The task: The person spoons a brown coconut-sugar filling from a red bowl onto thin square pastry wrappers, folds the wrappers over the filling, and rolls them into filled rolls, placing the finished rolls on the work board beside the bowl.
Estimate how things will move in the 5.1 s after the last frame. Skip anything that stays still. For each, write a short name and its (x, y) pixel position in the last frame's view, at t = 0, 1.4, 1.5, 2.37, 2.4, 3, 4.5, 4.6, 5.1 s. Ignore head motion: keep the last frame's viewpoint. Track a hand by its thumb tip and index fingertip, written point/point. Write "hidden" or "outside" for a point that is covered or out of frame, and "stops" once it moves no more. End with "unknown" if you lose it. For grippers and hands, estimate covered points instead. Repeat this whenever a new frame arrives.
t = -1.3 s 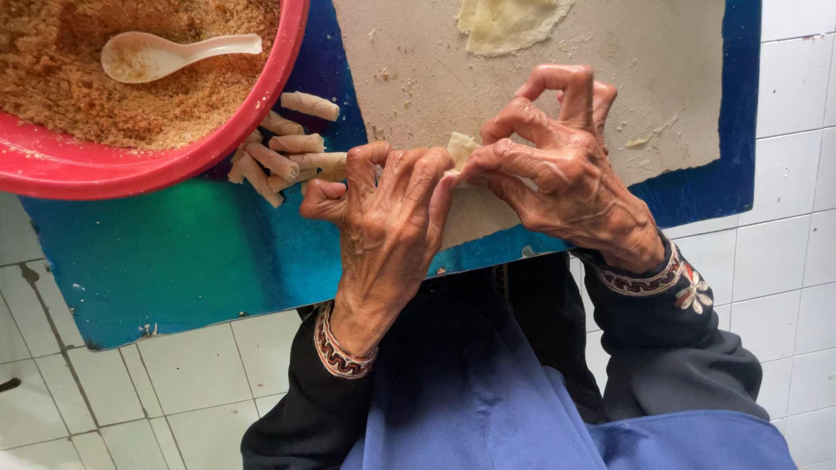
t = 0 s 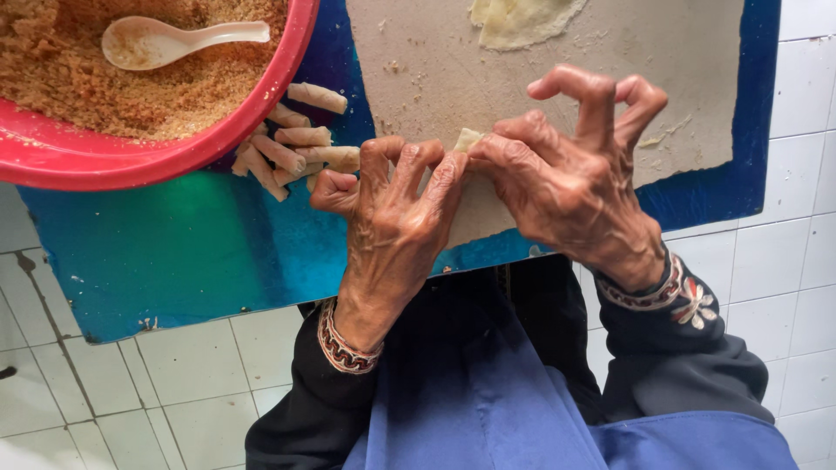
thin pastry wrapper: (466, 144) (454, 121) (452, 114) (358, 185) (358, 185) (358, 185) (358, 185) hidden hidden
thin pastry wrapper: (522, 18) (522, 18) (522, 18) (522, 18) (522, 18) outside (473, 152) (470, 157) (461, 181)
left hand: (450, 179)/(455, 155) (417, 154)/(422, 120) (408, 165)/(403, 141) (411, 198)/(374, 189) (414, 195)/(378, 187) (461, 160)/(443, 99) (439, 209)/(435, 171) (448, 214)/(446, 180) (471, 211)/(452, 176)
right hand: (479, 167)/(480, 156) (464, 162)/(481, 84) (461, 146)/(475, 69) (523, 52)/(515, 38) (541, 45)/(534, 32) (515, 21)/(530, 5) (474, 178)/(472, 166) (468, 192)/(469, 176) (361, 57)/(369, 51)

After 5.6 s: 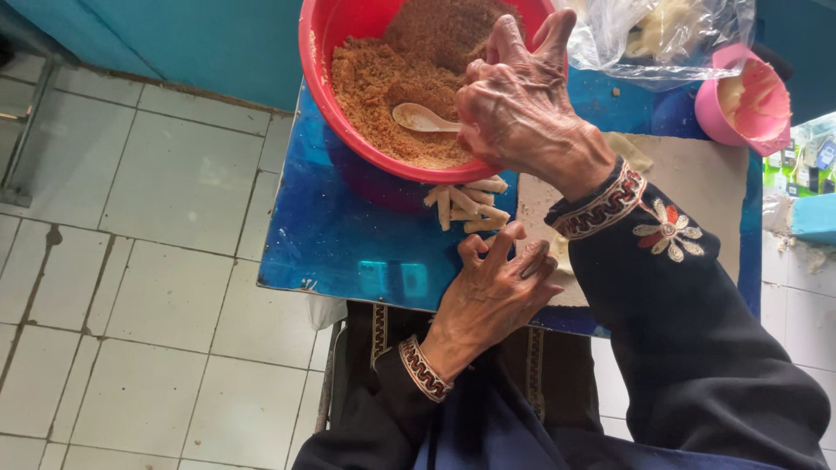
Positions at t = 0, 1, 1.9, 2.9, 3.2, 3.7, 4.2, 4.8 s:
white plastic spoon: (428, 120) (415, 100) (594, 216) (584, 261) (600, 261) (618, 217) (433, 118) (433, 118)
thin pastry wrapper: (559, 251) (528, 233) (570, 257) (565, 252) (564, 254) (571, 254) (566, 254) (557, 256)
left hand: (557, 288)/(545, 259) (553, 293)/(556, 267) (541, 291)/(536, 261) (535, 296)/(536, 262) (537, 295)/(537, 264) (544, 297)/(542, 263) (533, 286)/(526, 253) (524, 278)/(528, 260)
right hand: (474, 135)/(482, 119) (440, 87)/(439, 83) (637, 212)/(627, 207) (624, 273)/(615, 261) (633, 277)/(636, 267) (660, 231)/(659, 219) (625, 210)/(633, 204) (582, 262)/(592, 260)

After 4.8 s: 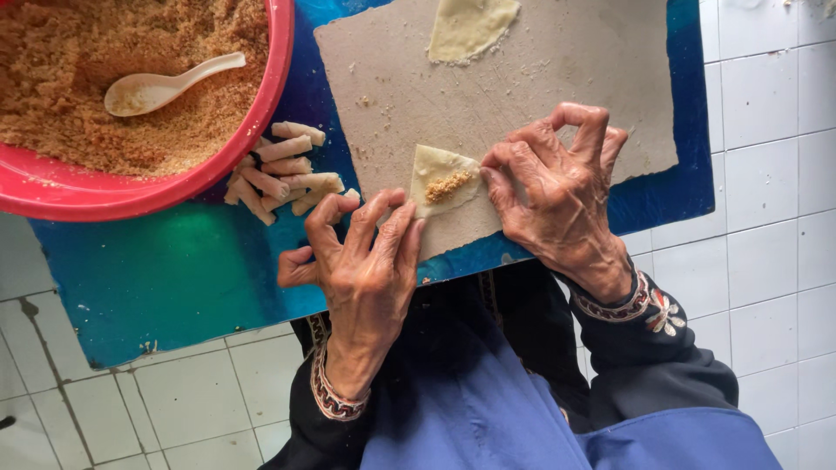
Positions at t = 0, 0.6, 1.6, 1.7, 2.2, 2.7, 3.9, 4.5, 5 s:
thin pastry wrapper: (444, 181) (439, 183) (431, 183) (431, 183) (431, 174) (432, 172) (435, 166) stops
left hand: (414, 222)/(407, 202) (411, 213)/(406, 198) (410, 221)/(403, 214) (404, 217)/(399, 211) (425, 203)/(424, 197) (421, 213)/(432, 197) (425, 200)/(433, 180) (432, 180)/(429, 165) (427, 192)/(422, 176)
right hand: (484, 170)/(492, 165) (469, 186)/(469, 176) (457, 188)/(455, 181) (455, 188)/(456, 181) (452, 191)/(454, 177) (454, 195)/(453, 176) (448, 201)/(443, 183) (447, 182)/(453, 167) (442, 189)/(446, 169)

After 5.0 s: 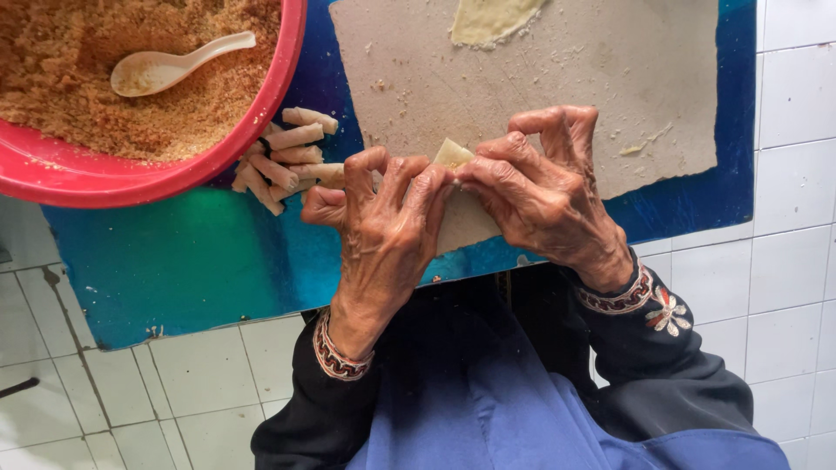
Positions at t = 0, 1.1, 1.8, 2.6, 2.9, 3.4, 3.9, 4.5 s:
thin pastry wrapper: (453, 157) (452, 152) (449, 156) (443, 142) (439, 113) (329, 123) hidden hidden
thin pastry wrapper: (494, 20) (494, 20) (494, 20) (494, 20) (494, 20) (494, 20) (494, 20) outside
left hand: (443, 186)/(439, 168) (446, 182)/(451, 161) (441, 183)/(444, 163) (389, 171)/(382, 108) (374, 177)/(332, 137) (530, 255)/(475, 201) (490, 225)/(443, 171) (482, 199)/(427, 153)
right hand: (459, 182)/(464, 162) (467, 184)/(467, 160) (466, 177)/(469, 165) (452, 176)/(457, 122) (448, 136)/(445, 82) (361, 134)/(351, 112) outside outside

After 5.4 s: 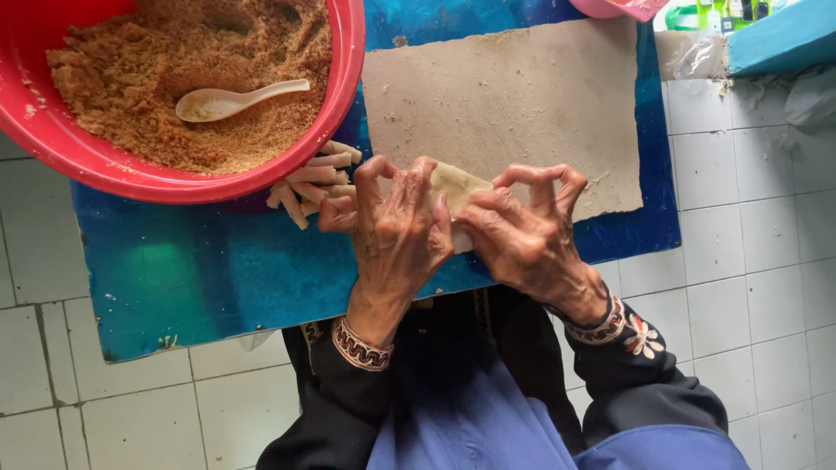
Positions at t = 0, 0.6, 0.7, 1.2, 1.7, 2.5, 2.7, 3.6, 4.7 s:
white plastic spoon: (232, 102) (232, 102) (232, 102) (244, 96) (237, 94) (449, 93) (483, 167) (471, 193) (246, 106)
left hand: (435, 197)/(429, 159) (447, 201)/(434, 155) (451, 199)/(435, 154) (449, 183)/(439, 170) (452, 181)/(441, 169) (431, 208)/(422, 190) (419, 245)/(401, 210) (427, 236)/(419, 207) (420, 229)/(414, 210)
right hand: (466, 220)/(462, 209) (485, 123)/(462, 120) (444, 101)/(411, 93) (297, 88)/(292, 63) (263, 77)/(265, 68) (500, 77)/(488, 73) (509, 162)/(511, 153) (511, 185)/(498, 187) (491, 159)/(488, 150)

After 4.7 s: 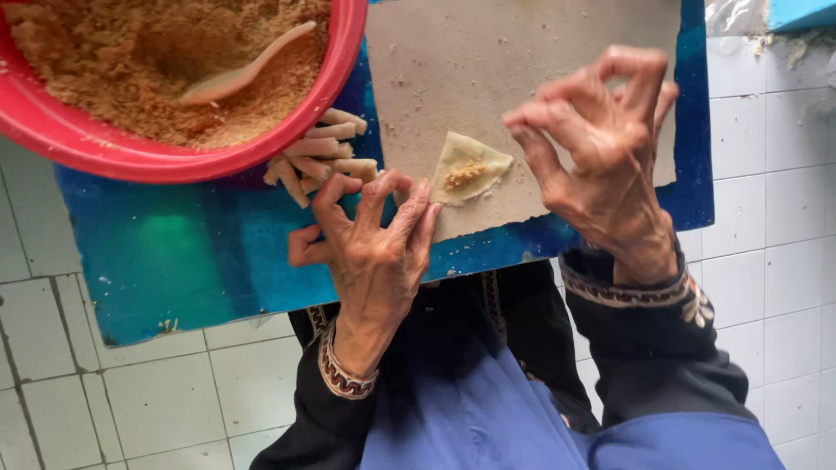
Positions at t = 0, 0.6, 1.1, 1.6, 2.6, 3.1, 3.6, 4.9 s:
left hand: (432, 206)/(425, 185) (426, 201)/(422, 196) (443, 194)/(439, 188) (440, 198)/(444, 185) (440, 198)/(444, 180) (439, 182)/(440, 171) (442, 190)/(445, 179) (436, 206)/(448, 177)
right hand: (511, 128)/(508, 118) (502, 172)/(512, 169) (480, 191)/(477, 172) (470, 189)/(475, 174) (466, 186)/(460, 172) (460, 188)/(464, 172) (467, 194)/(466, 175) (477, 183)/(474, 171)

